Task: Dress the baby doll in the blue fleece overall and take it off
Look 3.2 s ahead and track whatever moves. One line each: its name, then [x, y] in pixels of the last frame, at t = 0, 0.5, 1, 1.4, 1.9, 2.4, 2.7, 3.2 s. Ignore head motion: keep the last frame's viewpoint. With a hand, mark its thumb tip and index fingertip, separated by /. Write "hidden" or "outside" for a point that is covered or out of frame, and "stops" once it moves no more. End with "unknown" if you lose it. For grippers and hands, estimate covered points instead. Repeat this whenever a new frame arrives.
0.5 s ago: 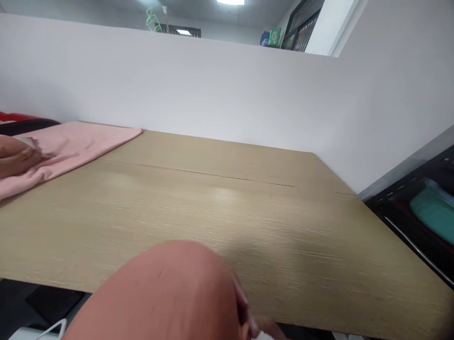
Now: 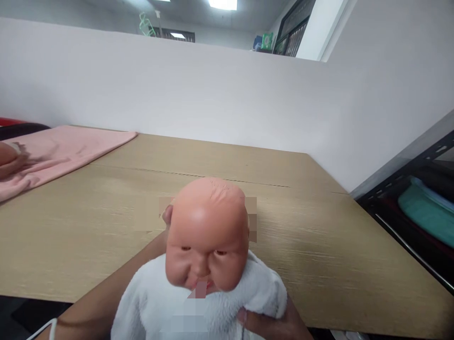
baby doll in white clothes: [202, 312] [205, 280] [213, 245] [216, 226] [219, 212] stops
right hand: [239, 314]/[233, 258] [234, 245]/[231, 223] [237, 211]/[231, 209] [234, 195]/[231, 195] [240, 186]/[244, 181] [244, 188]/[246, 182] stops

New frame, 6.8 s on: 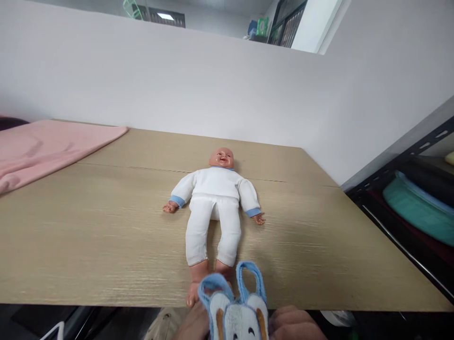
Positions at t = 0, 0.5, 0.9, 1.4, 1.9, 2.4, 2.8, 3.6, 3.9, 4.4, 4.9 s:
blue fleece elephant overall: hidden hidden [227, 263] [225, 253] [228, 258] [231, 266] [224, 268] [224, 270] [226, 271] [216, 265] [211, 274]

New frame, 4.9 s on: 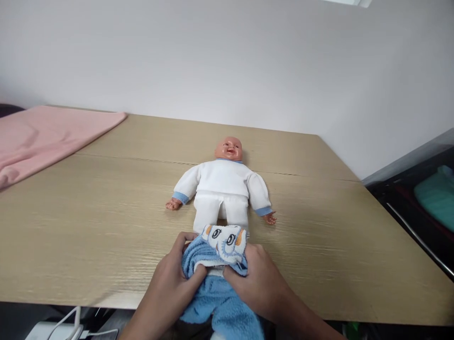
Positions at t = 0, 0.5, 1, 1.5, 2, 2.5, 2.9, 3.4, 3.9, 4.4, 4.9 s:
blue fleece elephant overall: [219, 281] [223, 266] [220, 290] [219, 291] [220, 287] [224, 259] [226, 245] [229, 247] [237, 245] [241, 245] [240, 248]
left hand: [203, 258]/[202, 241] [207, 241]/[205, 226] [199, 267]/[200, 252] [202, 265]/[204, 247] [198, 270]/[203, 246] [196, 243]/[198, 233] [201, 237]/[200, 224] [204, 209]/[206, 196] [245, 218]/[243, 220] [246, 218]/[248, 215] [229, 249]/[237, 240]
right hand: [225, 265]/[220, 251] [228, 248]/[224, 244] [218, 279]/[216, 247] [228, 276]/[218, 241] [225, 275]/[217, 237] [227, 247]/[217, 230] [223, 242]/[221, 221] [253, 236]/[239, 222] [246, 230]/[253, 235] [258, 231]/[242, 231] [261, 232]/[243, 226]

